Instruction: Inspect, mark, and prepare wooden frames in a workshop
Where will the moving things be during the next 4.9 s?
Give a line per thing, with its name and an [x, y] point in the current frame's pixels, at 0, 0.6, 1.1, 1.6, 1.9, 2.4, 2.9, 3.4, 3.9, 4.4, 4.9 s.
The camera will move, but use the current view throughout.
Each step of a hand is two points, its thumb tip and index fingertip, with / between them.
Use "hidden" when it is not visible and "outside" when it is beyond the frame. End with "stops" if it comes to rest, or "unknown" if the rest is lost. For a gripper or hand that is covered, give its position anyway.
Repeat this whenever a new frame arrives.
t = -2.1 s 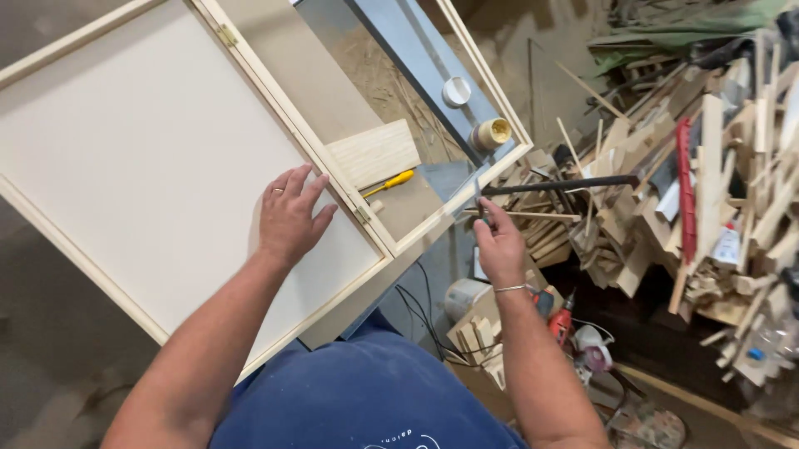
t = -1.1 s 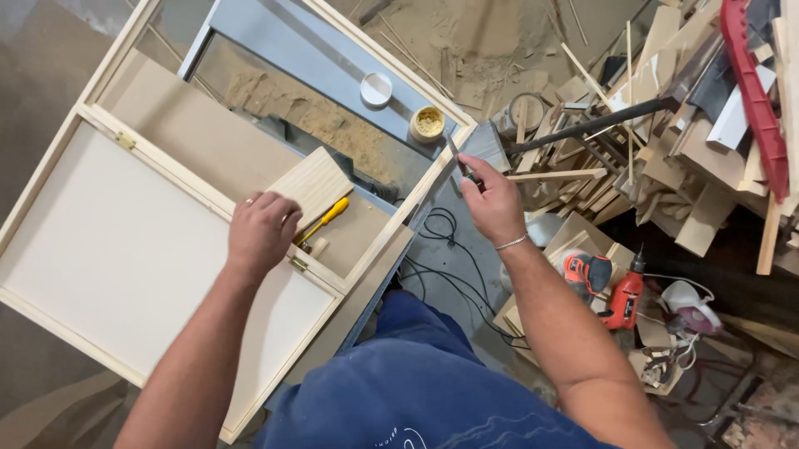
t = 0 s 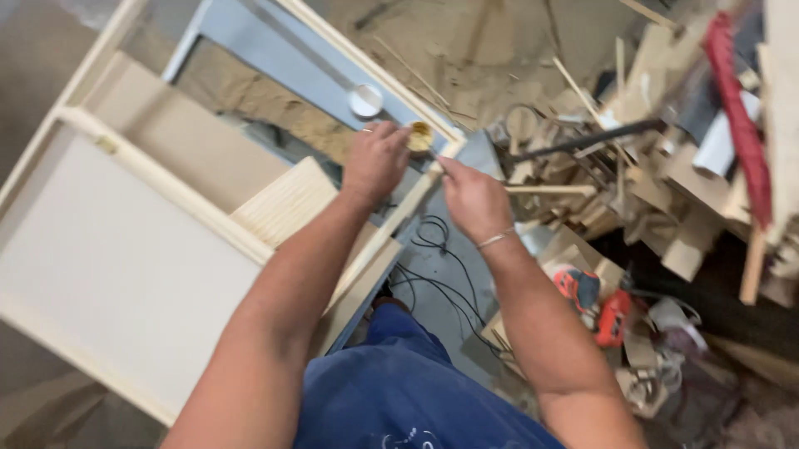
hinged wooden frame case with white panel: [162, 218] [162, 218] [162, 218] [162, 218] [162, 218] [162, 218] [162, 218] [162, 218] [186, 261] [176, 283] [176, 289]
knife with teal handle: [437, 161] [420, 207] [424, 202] [480, 238] [480, 237] [286, 197] [253, 198] stops
left hand: [408, 153]/[412, 132] [222, 212]/[210, 221] [191, 207]/[192, 216] [421, 131]/[417, 134] [423, 160]/[413, 159] [255, 357]/[251, 359] [256, 320]/[242, 305] [242, 297]/[222, 282] [112, 413]/[92, 421] [139, 405]/[131, 404] [143, 368]/[165, 371]
right hand: [446, 180]/[438, 165] [430, 221]/[422, 204] [433, 221]/[425, 201] [487, 256]/[484, 238] [480, 254]/[478, 236] [295, 218]/[284, 189] [285, 223]/[272, 201] [395, 269]/[393, 254] [395, 217]/[395, 224] [328, 283]/[327, 291] [280, 356]/[279, 354]

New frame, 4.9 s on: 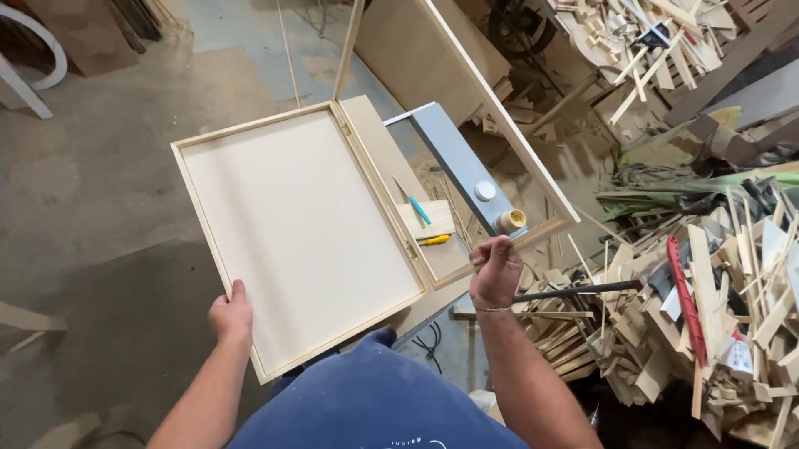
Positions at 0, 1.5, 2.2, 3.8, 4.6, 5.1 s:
hinged wooden frame case with white panel: [318, 231] outside [121, 355] outside outside outside
right hand: [509, 236]/[483, 249] outside/[773, 300] outside outside outside outside

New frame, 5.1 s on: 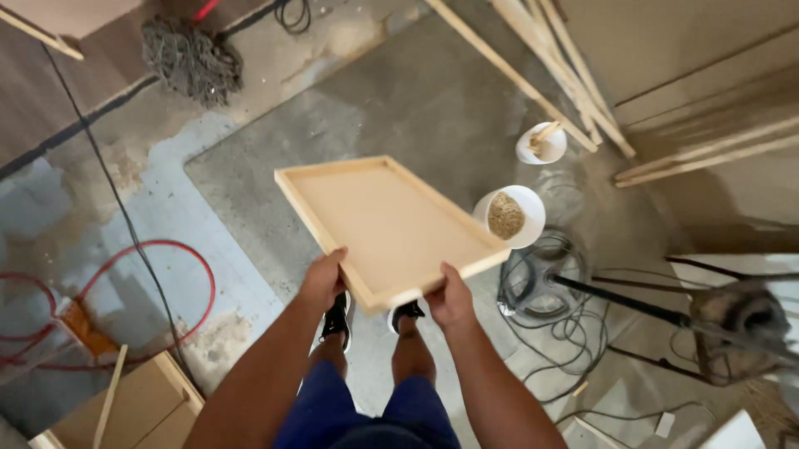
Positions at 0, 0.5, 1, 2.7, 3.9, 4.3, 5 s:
hinged wooden frame case with white panel: [390, 227] [381, 142] [374, 166] [404, 198] stops
left hand: [345, 249]/[343, 257] [363, 340]/[349, 338] [366, 353]/[354, 352] [529, 430]/[512, 410] outside outside [532, 435]/[518, 398]
right hand: [441, 260]/[437, 263] [410, 194]/[415, 192] [416, 219]/[415, 220] outside outside outside outside

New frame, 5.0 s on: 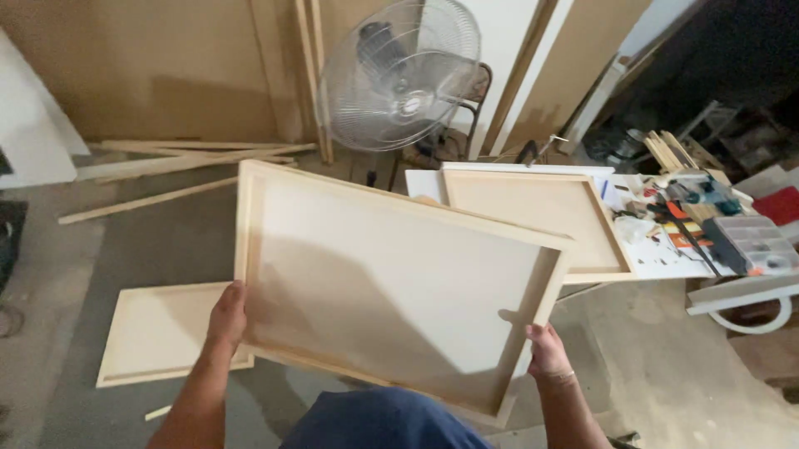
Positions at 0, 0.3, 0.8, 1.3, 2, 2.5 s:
wooden frame with pale panel: [393, 293] [291, 316] [233, 324] [195, 299] [166, 295] [177, 303]
left hand: [236, 286]/[245, 286] [118, 378]/[139, 372] [121, 414]/[116, 429] [169, 411]/[160, 428] [224, 378]/[217, 386] [228, 386]/[221, 393]
right hand: [529, 329]/[508, 313] [429, 288]/[423, 267] [286, 240]/[306, 247] [241, 265]/[240, 263] [223, 298]/[225, 291] [233, 306]/[234, 300]

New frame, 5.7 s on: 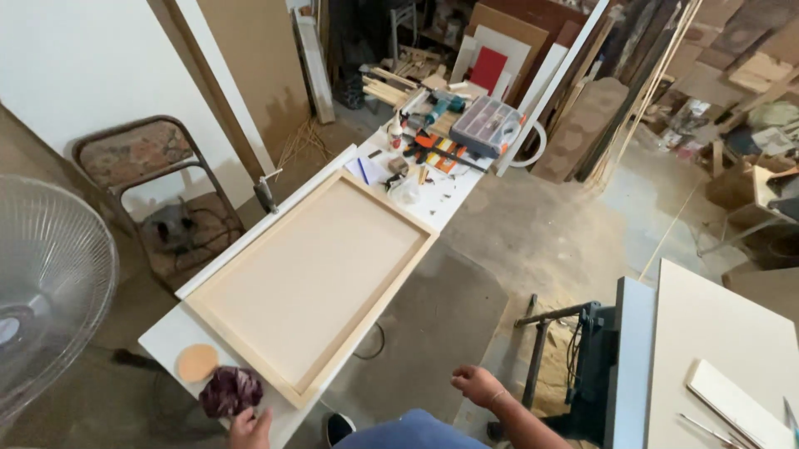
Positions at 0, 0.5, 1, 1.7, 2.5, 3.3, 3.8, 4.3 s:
wooden frame with pale panel: [312, 284] [312, 284] [323, 287] [319, 280] [325, 282] [325, 300] [343, 280] [469, 336]
right hand: [453, 380]/[452, 381] [438, 251]/[444, 246] [408, 210]/[414, 216] [403, 206]/[400, 205] [413, 214]/[417, 217] [426, 225]/[433, 230] [510, 305]/[512, 294] outside

